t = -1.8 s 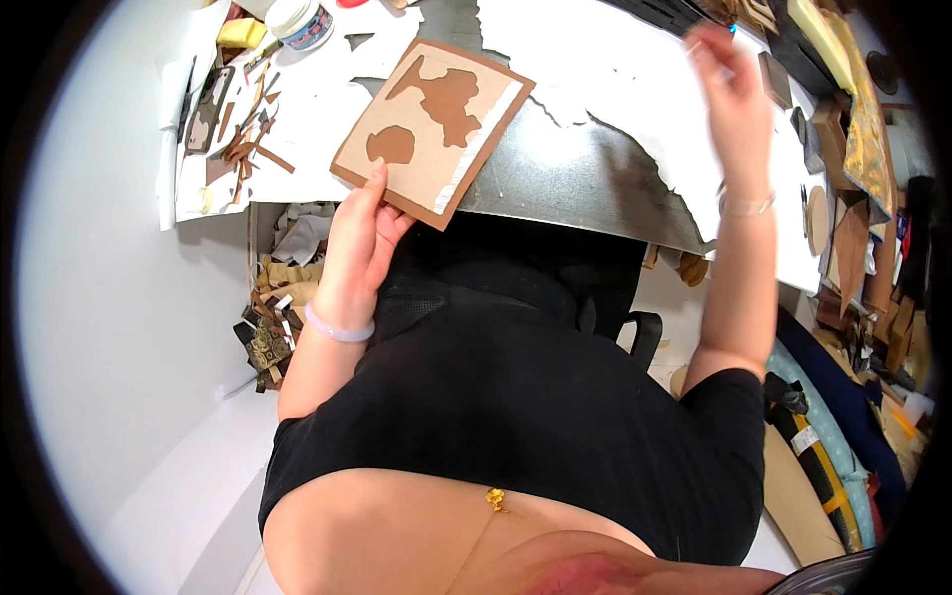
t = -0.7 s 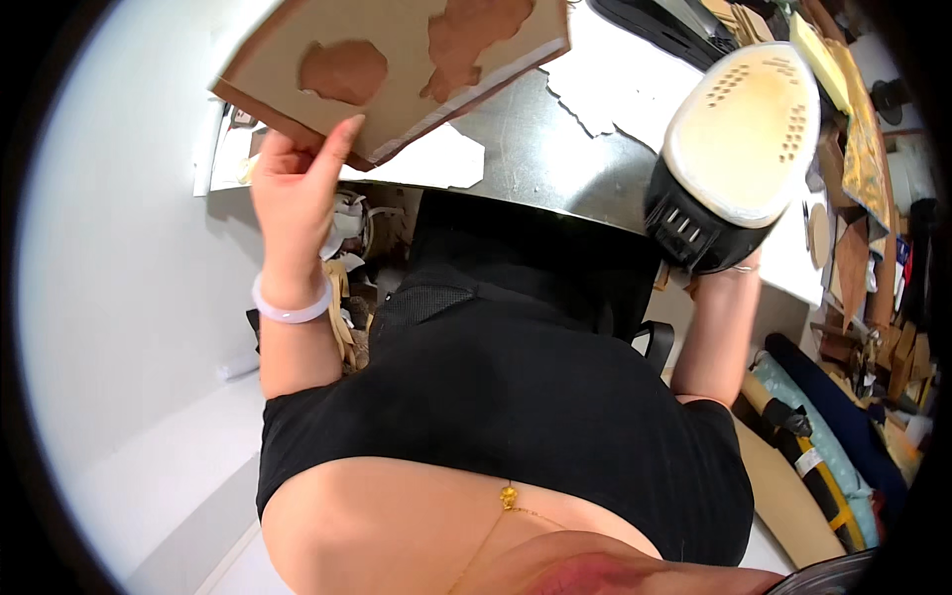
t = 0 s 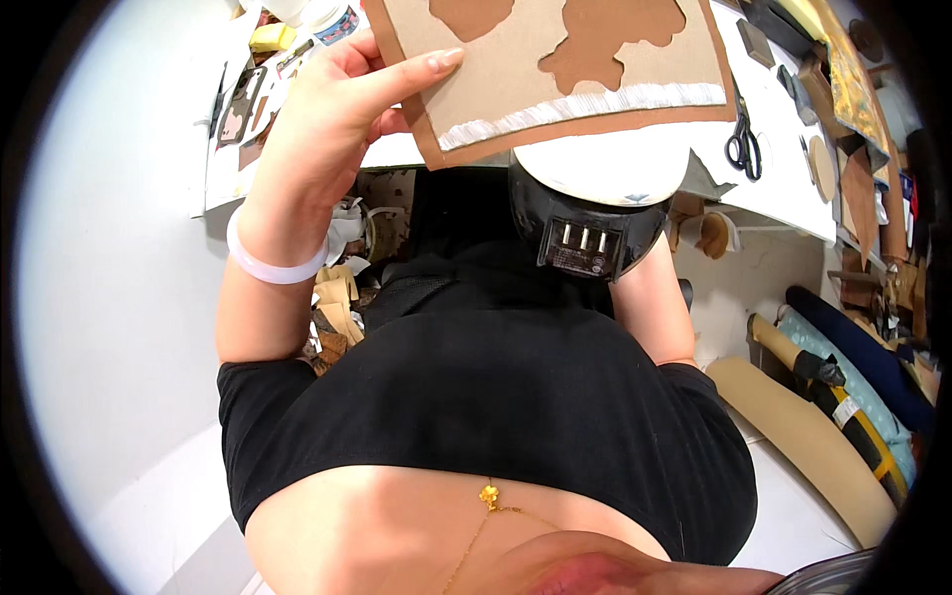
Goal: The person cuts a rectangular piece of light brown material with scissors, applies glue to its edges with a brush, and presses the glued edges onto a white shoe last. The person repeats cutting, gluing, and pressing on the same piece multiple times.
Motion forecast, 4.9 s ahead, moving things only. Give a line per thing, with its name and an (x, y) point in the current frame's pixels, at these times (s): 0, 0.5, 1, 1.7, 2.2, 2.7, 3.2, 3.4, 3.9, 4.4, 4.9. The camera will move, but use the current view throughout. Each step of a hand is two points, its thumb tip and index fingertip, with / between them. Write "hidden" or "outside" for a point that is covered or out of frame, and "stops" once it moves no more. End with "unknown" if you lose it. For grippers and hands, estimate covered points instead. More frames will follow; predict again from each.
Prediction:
brown leather panel with beige cut-out backing: (553, 52) (588, 51) (592, 46) (602, 5) (621, 26) outside (544, 38) (529, 27) (509, 18) (524, 43) (623, 89)
black cordless iron: (595, 186) (594, 184) (580, 184) (565, 152) (563, 135) (566, 144) (576, 151) (580, 154) (589, 161) (591, 154) (592, 146)
left hand: (452, 57)/(449, 46) (482, 44)/(464, 28) (490, 40)/(474, 13) (504, 83)/(508, 54) (518, 82)/(534, 49) (445, 24)/(447, 4) (437, 67)/(432, 57) (427, 66)/(415, 58) (420, 87)/(407, 64) (440, 139)/(432, 104) (462, 125)/(501, 95)
right hand: (635, 102)/(567, 76) (629, 107)/(551, 83) (615, 105)/(533, 83) (601, 122)/(555, 98) (612, 115)/(556, 92) (610, 117)/(556, 100) unknown

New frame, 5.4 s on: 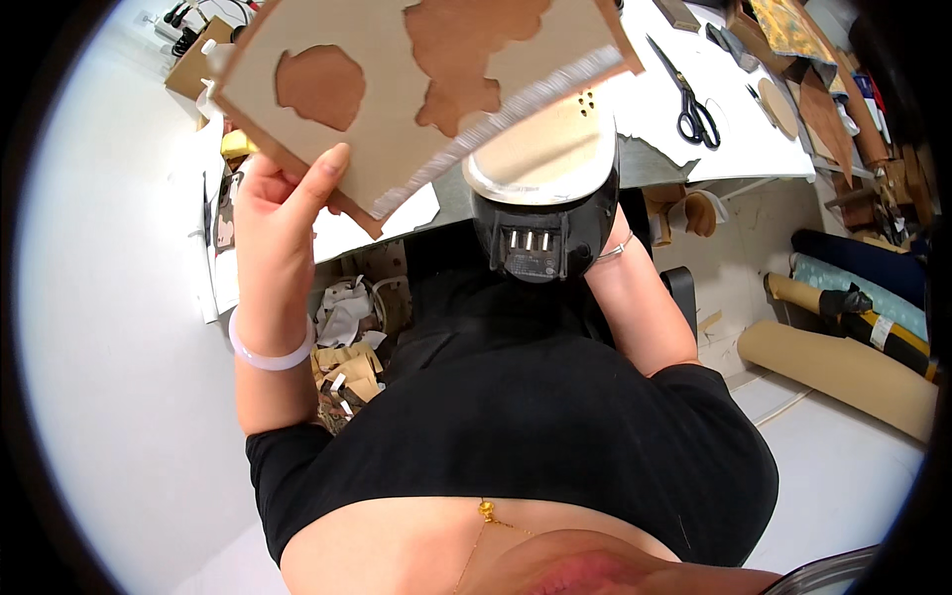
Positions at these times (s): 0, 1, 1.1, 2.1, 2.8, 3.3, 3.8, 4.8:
brown leather panel with beige cut-out backing: (416, 82) (408, 95) (407, 95) (361, 63) (349, 128) (363, 126) (347, 129) (402, 237)
black cordless iron: (544, 167) (541, 168) (541, 168) (551, 101) outside outside (486, 30) (486, 30)
left hand: (332, 151)/(329, 133) (352, 162)/(335, 146) (353, 165)/(336, 147) (334, 160)/(321, 155) (326, 205)/(335, 191) (341, 204)/(349, 186) (359, 201)/(361, 185) (349, 185)/(340, 161)
right hand: (563, 142)/(523, 134) (583, 135)/(527, 125) (584, 134)/(527, 125) (623, 90)/(558, 85) outside outside outside (425, 207)/(409, 176)

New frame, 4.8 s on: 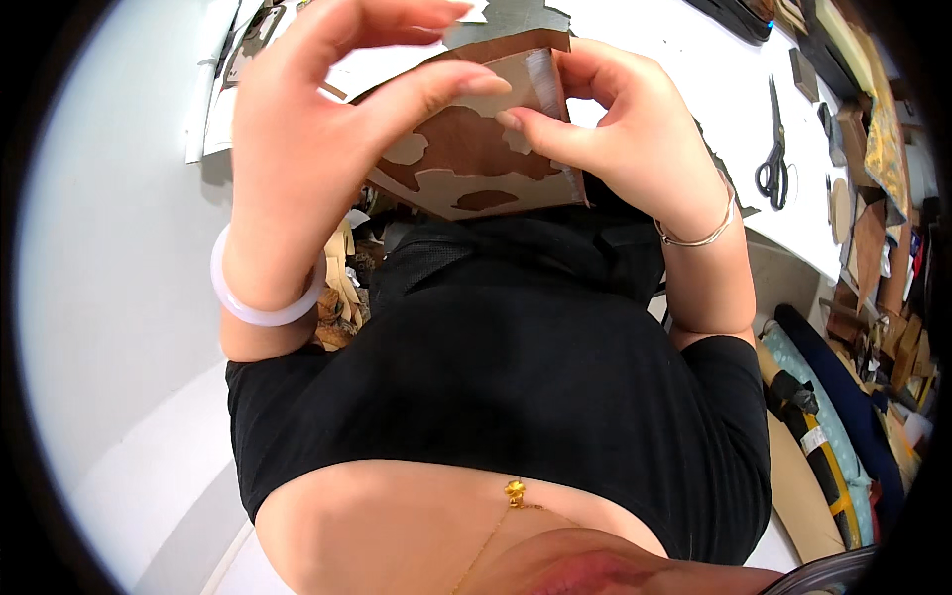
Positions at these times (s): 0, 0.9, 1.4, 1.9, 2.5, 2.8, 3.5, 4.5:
brown leather panel with beige cut-out backing: (473, 146) (503, 156) (499, 165) (507, 163) (529, 153) (521, 146) (536, 129) (525, 127)
left hand: (453, 61)/(453, 27) (471, 104)/(488, 76) (481, 95)/(505, 71) (505, 84)/(511, 61) (511, 74)/(511, 53) (514, 68)/(511, 46) (513, 49)/(512, 29) (509, 53)/(507, 31)
right hand: (518, 126)/(511, 82) (597, 102)/(568, 77) (595, 95)/(586, 69) (611, 69)/(610, 52) (604, 74)/(571, 64) (579, 74)/(572, 51) (601, 66)/(577, 60) (589, 56)/(570, 54)

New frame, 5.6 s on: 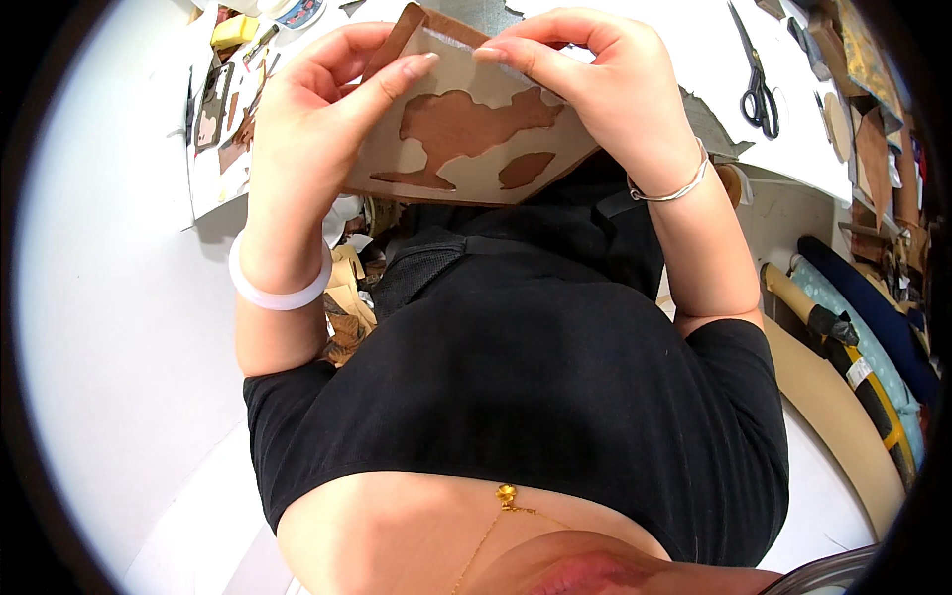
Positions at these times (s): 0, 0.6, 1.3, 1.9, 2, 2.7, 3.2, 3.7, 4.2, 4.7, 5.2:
brown leather panel with beige cut-out backing: (464, 126) (479, 68) (499, 141) (499, 126) (500, 125) (522, 132) (516, 123) (519, 117) (515, 112) stops
left hand: (422, 60)/(420, 37) (333, 92)/(339, 69) (414, 37)/(462, 52) (422, 63)/(428, 45) (429, 64)/(432, 43) (453, 40)/(459, 33) (447, 36)/(462, 43) (443, 25)/(472, 43) (439, 29)/(467, 52) (438, 31)/(464, 61) (429, 36)/(457, 59)
right hand: (496, 46)/(494, 47) (614, 15)/(595, 6) (548, 81)/(551, 57) (557, 79)/(555, 56) (558, 80)/(554, 57) (551, 64)/(552, 44) (548, 51)/(552, 37) (552, 42)/(555, 30) (558, 34)/(562, 27) (570, 25)/(568, 24) (566, 15)/(576, 22)

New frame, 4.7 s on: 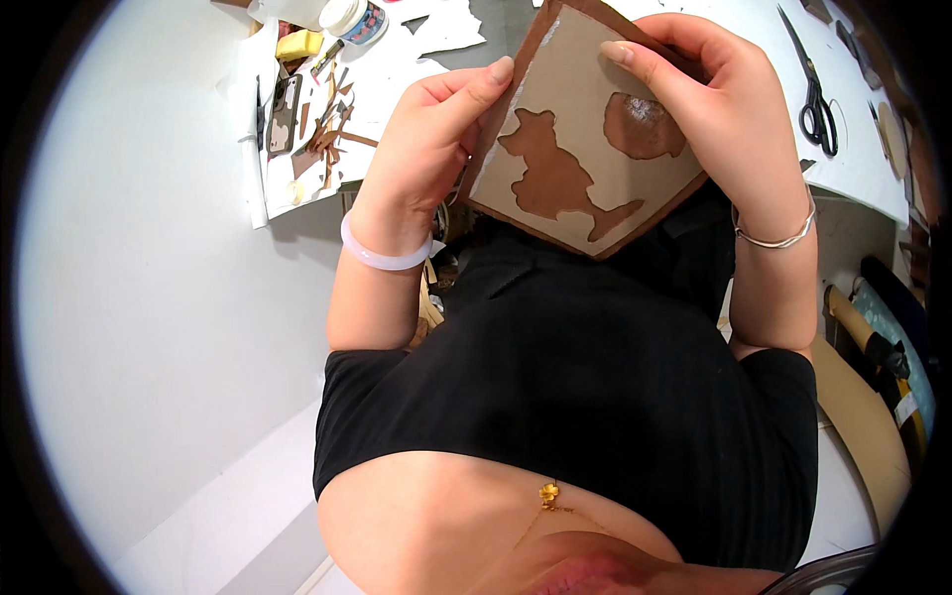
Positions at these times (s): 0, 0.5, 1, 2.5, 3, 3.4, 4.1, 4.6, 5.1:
brown leather panel with beige cut-out backing: (577, 134) (573, 134) (577, 123) (481, 16) (525, 46) (517, 55) (518, 58) (537, 62) (532, 69)
left hand: (498, 58)/(527, 85) (490, 64)/(519, 83) (490, 66)/(514, 81) (501, 77)/(502, 46) (513, 107)/(508, 72) (531, 131)/(502, 85) (534, 143)/(515, 112) (543, 153)/(524, 120) (527, 136)/(511, 93)
right hand: (622, 53)/(622, 50) (617, 45)/(628, 49) (622, 36)/(631, 43) (677, 65)/(618, 41) (660, 35)/(615, 21) (647, 41)/(618, 36) (672, 21)/(652, 13) (717, 9)/outside (681, 19)/(630, 14)

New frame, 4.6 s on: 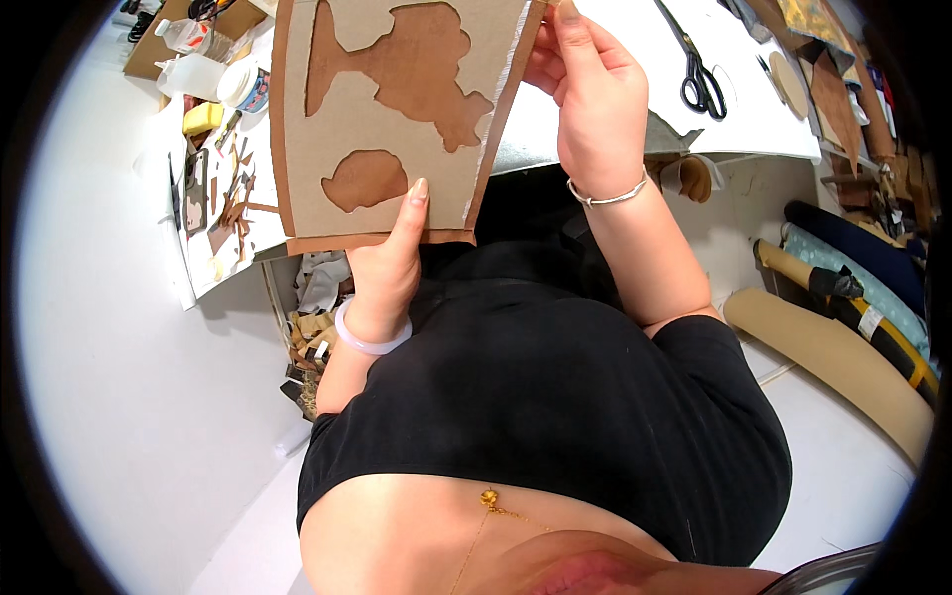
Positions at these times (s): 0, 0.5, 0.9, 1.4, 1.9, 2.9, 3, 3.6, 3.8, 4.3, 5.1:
brown leather panel with beige cut-out backing: (399, 107) (398, 115) (402, 117) (375, 127) (357, 137) (356, 138) (356, 139) (351, 144) (356, 137) (400, 109) (370, 126)
left hand: (421, 191)/(400, 164) (404, 178)/(387, 140) (420, 174)/(391, 137) (411, 171)/(386, 139) (401, 170)/(373, 138) (380, 166)/(376, 137) (377, 164)/(376, 136) (370, 163)/(369, 138) (373, 166)/(384, 141) (364, 179)/(383, 149) (373, 196)/(358, 152)
right hand: (560, 11)/(525, 13) (527, 31)/(481, 39) (505, 56)/(475, 60) (482, 67)/(453, 77) (455, 88)/(437, 87) (462, 96)/(431, 93) (461, 98)/(429, 95) (442, 128)/(424, 122) (431, 150)/(421, 132) (451, 85)/(435, 101) (462, 104)/(462, 125)

